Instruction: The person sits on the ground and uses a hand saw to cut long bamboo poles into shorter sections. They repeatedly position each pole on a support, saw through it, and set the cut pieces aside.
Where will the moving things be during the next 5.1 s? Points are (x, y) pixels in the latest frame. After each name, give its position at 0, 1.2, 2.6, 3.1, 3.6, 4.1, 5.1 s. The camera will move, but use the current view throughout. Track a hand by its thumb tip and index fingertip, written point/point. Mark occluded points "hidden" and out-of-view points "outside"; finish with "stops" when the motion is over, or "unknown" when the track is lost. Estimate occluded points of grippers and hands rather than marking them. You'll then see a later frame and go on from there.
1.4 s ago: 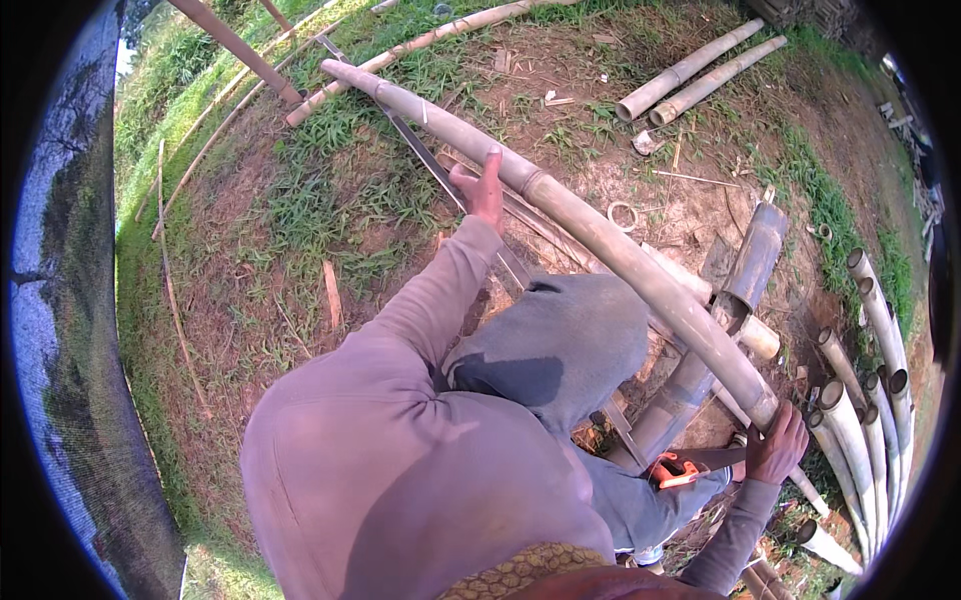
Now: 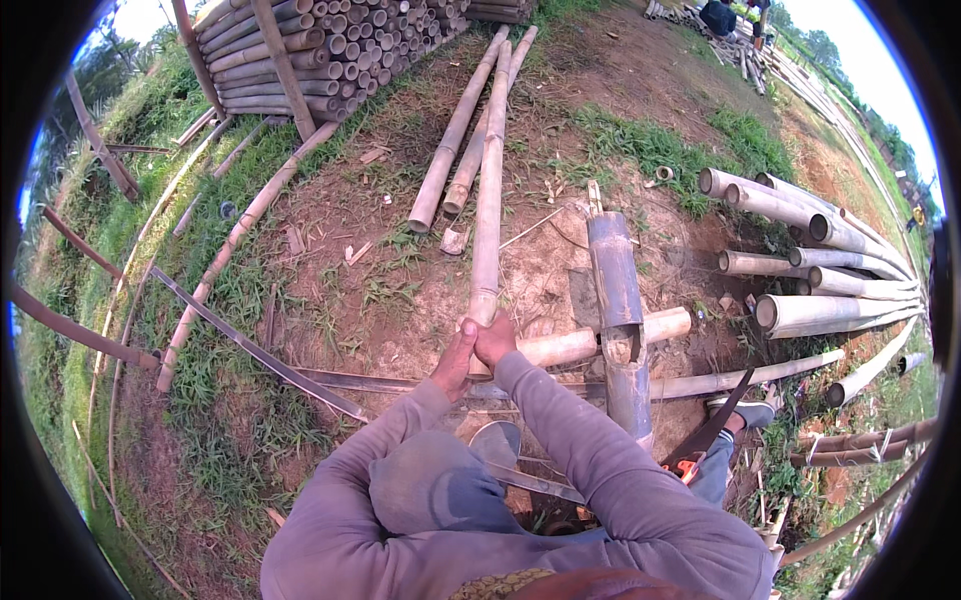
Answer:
hand saw with orange handle: (706, 432) (704, 439) (727, 431) (712, 432) (702, 436) (694, 404) (694, 404)
split bamboo measuring stick: (383, 385) (383, 385) (383, 385) (383, 385) (383, 385) (383, 385) (427, 380)
tan bamboo pole: (676, 387) (676, 387) (589, 365) (634, 345) (644, 325) (613, 317) (507, 330)
left hand: (460, 322)/(486, 325) (625, 390)/(639, 375) (376, 372)/(385, 339) (474, 371)/(477, 340) (538, 335)/(541, 303) (469, 320)/(481, 282) (414, 384)/(421, 375)
right hand: (465, 321)/(482, 314) (670, 457)/(694, 455) (668, 424)/(683, 415) (662, 464)/(688, 465) (646, 458)/(652, 462) (632, 452)/(644, 443) (561, 399)/(558, 367)

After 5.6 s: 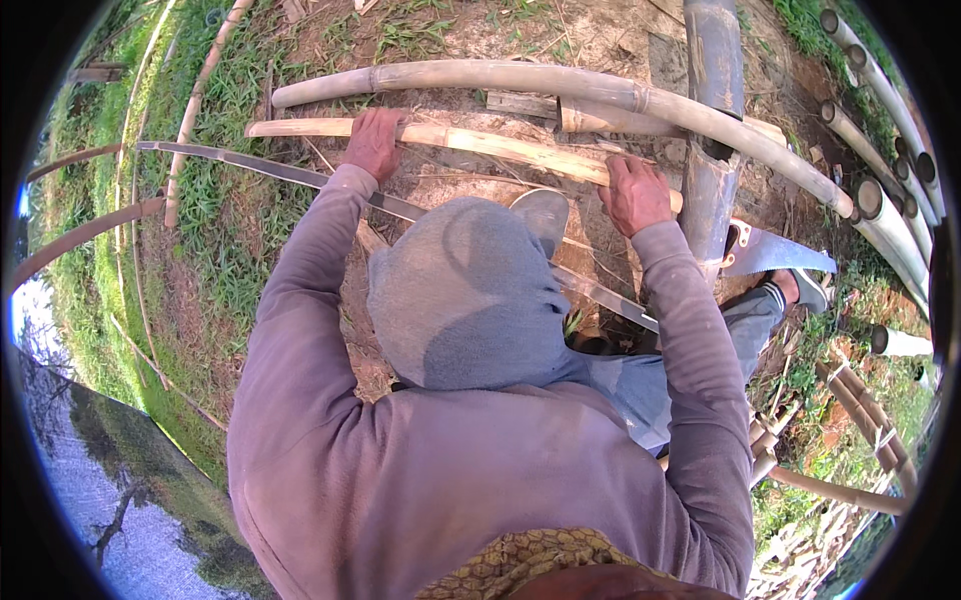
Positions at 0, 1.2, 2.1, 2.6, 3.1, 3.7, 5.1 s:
hand saw with orange handle: (769, 252) (769, 252) (761, 249) (772, 254) (798, 349) (764, 264) (796, 176)
split bamboo measuring stick: (473, 141) (504, 71) (673, 109) (711, 122) (703, 128) (664, 106) (646, 100)
tan bamboo pole: (578, 85) (586, 92) (670, 118) stops
left hand: (399, 140)/(403, 114) (538, 116)/(538, 56) (655, 137)/(655, 98) (663, 130)/(659, 92) (658, 122)/(662, 89) (666, 125)/(668, 93) (669, 128)/(673, 94)
right hand: (604, 192)/(615, 165) (620, 116)/(618, 84) (692, 250)/(705, 249) (707, 253)/(729, 248) (734, 399)/(746, 396) (730, 340)/(759, 331) (774, 234)/(799, 226)

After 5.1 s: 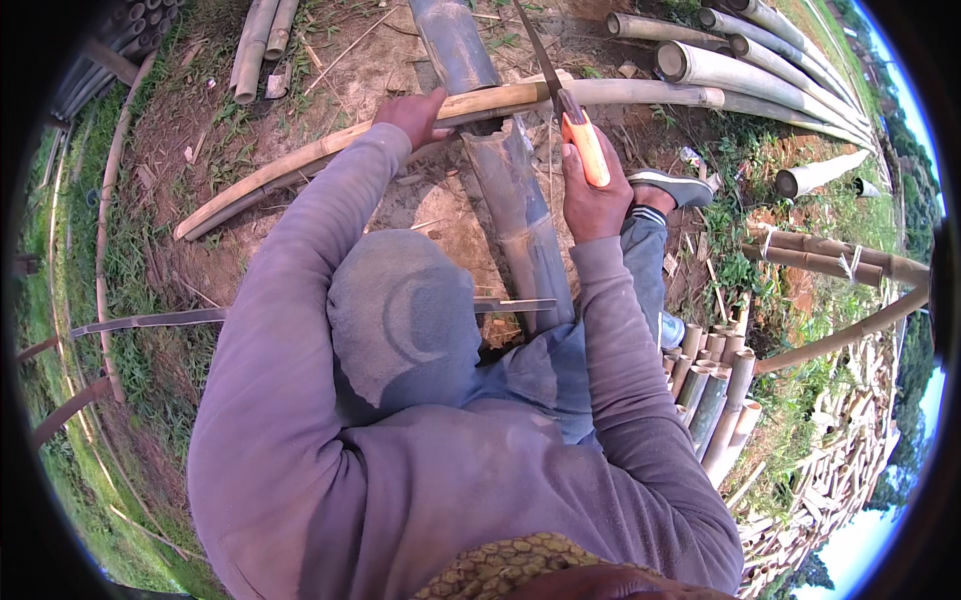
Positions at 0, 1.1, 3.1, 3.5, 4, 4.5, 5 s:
hand saw with orange handle: (559, 90) (555, 85) (570, 185) (564, 143) (555, 110) (552, 75) (560, 100)
split bamboo measuring stick: (353, 136) (354, 137) (346, 145) (350, 136) (349, 136) (344, 134) (332, 134)
right hand: (565, 155)/(589, 130) (566, 136)/(586, 114) (578, 262)/(605, 233) (570, 225)/(600, 198) (564, 185)/(593, 159) (557, 138)/(581, 116) (564, 168)/(590, 145)

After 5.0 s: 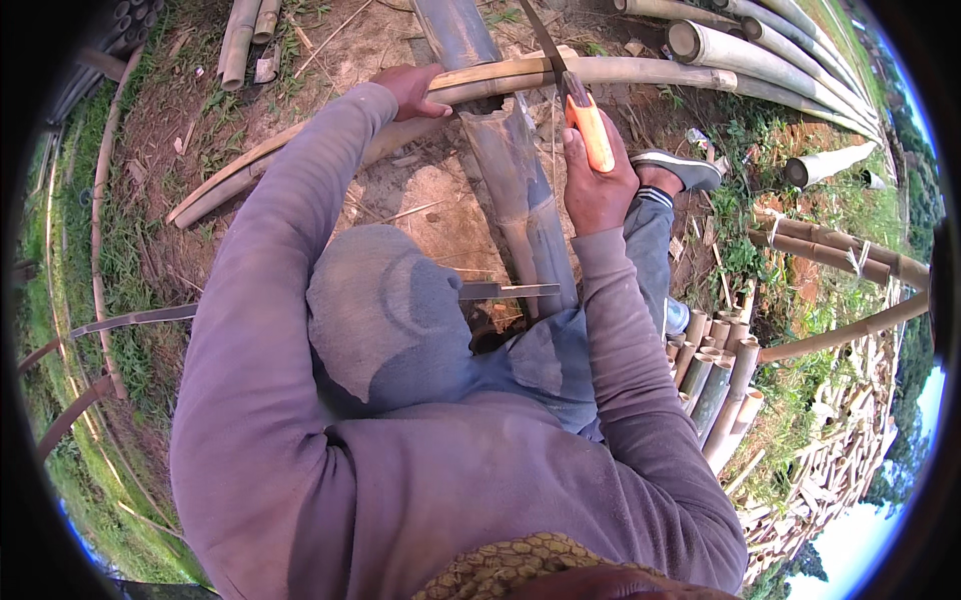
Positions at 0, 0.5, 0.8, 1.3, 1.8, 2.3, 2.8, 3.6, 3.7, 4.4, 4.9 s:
hand saw with orange handle: (565, 78) (563, 77) (580, 205) (573, 167) (562, 107) (557, 85) (554, 62) (585, 215) (577, 161) (552, 63) (587, 163)
split bamboo measuring stick: (323, 117) (310, 125) (303, 126) (293, 131) (275, 141) (439, 76) (448, 77) (440, 79) (441, 78) (447, 79) (401, 73)
tan bamboo pole: (453, 91) (456, 91) (450, 92) (449, 92) (447, 92) (446, 92) (453, 93) (446, 97) (446, 95) (434, 98) (385, 112)
left hand: (443, 112)/(437, 80) (442, 113)/(439, 79) (436, 116)/(433, 82) (437, 116)/(433, 82) (436, 116)/(433, 85) (437, 108)/(434, 76) (441, 117)/(437, 91) (435, 118)/(431, 94) (439, 118)/(436, 94) (438, 116)/(432, 91) (415, 84)/(397, 54)
right hand: (569, 150)/(596, 126) (568, 149)/(598, 125) (584, 294)/(615, 264) (576, 257)/(608, 226) (570, 187)/(601, 160) (567, 160)/(598, 132) (558, 129)/(587, 104) (583, 295)/(616, 268) (576, 233)/(609, 206) (565, 124)/(590, 101) (602, 246)/(623, 222)

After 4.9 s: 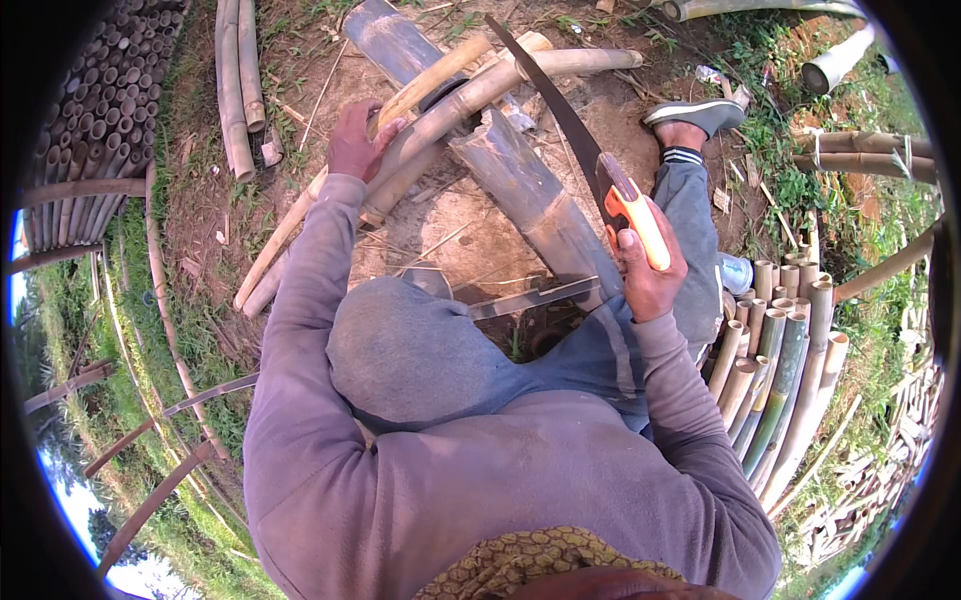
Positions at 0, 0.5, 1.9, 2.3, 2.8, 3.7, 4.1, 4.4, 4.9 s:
hand saw with orange handle: (586, 150) (574, 144) (540, 125) (539, 134) stops
tan bamboo pole: (387, 157) (384, 148) (385, 155) (404, 157) (411, 135) outside hidden (834, 359) (798, 405)
short bamboo offcut: (578, 61) (578, 61) (578, 61) (578, 61) (644, 111) (813, 479) (813, 479) hidden hidden
left hand: (405, 123)/(378, 101) (428, 144)/(415, 110) (417, 156)/(405, 126) (425, 165)/(412, 135) (410, 158)/(401, 125) outside unknown
right hand: (621, 233)/(640, 200) (612, 235)/(633, 200) (573, 190)/(593, 155) (594, 97)/(604, 108) (633, 88)/(618, 96) (824, 383)/(829, 363) unknown

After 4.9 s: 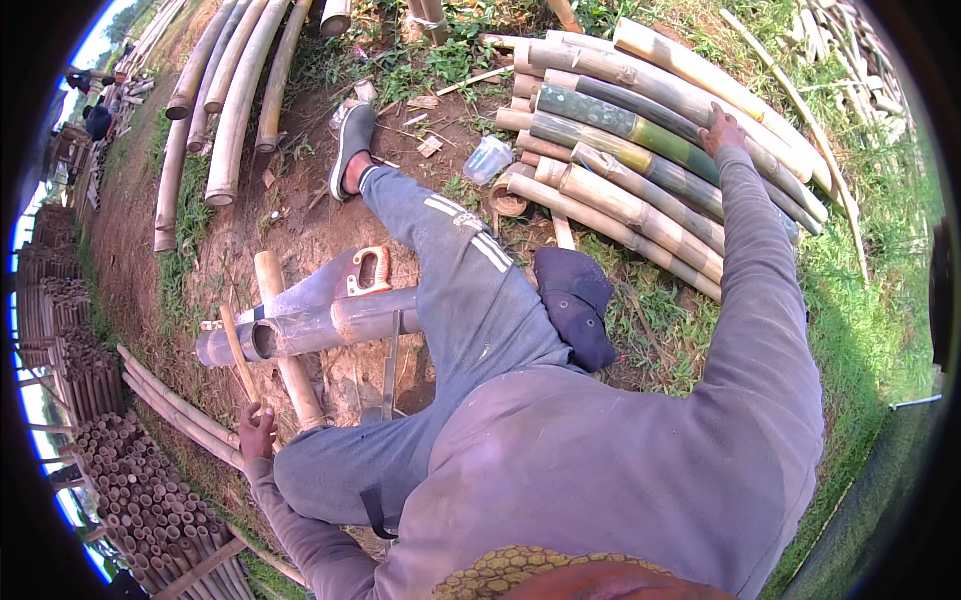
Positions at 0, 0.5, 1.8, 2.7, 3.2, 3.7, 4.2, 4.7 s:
split bamboo measuring stick: (255, 402) (267, 441) (272, 421) (266, 425) (270, 418) stops
tan bamboo pole: (676, 97) (628, 91) hidden hidden hidden hidden hidden hidden
thick pale bamboo pole: (240, 90) hidden (197, 127) (205, 134) stops
long pale bamboo pole: hidden hidden (200, 64) (209, 73) (249, 19) (288, 23) (302, 36) (192, 268)
left hand: (268, 414)/(258, 409) (311, 455)/(308, 453) (291, 449)/(269, 445) (283, 440)/(264, 448) (286, 438)/(268, 447) (285, 439)/(266, 446) (271, 439)/(249, 451) (275, 356)/(260, 330)
right hand: (697, 131)/(706, 102) (626, 99)/(641, 81) (220, 178)/(235, 180) (214, 110)/(215, 93) (265, 51)/(257, 38) (298, 71)/(325, 42) (317, 85)/(337, 85) (291, 431)/(300, 423)

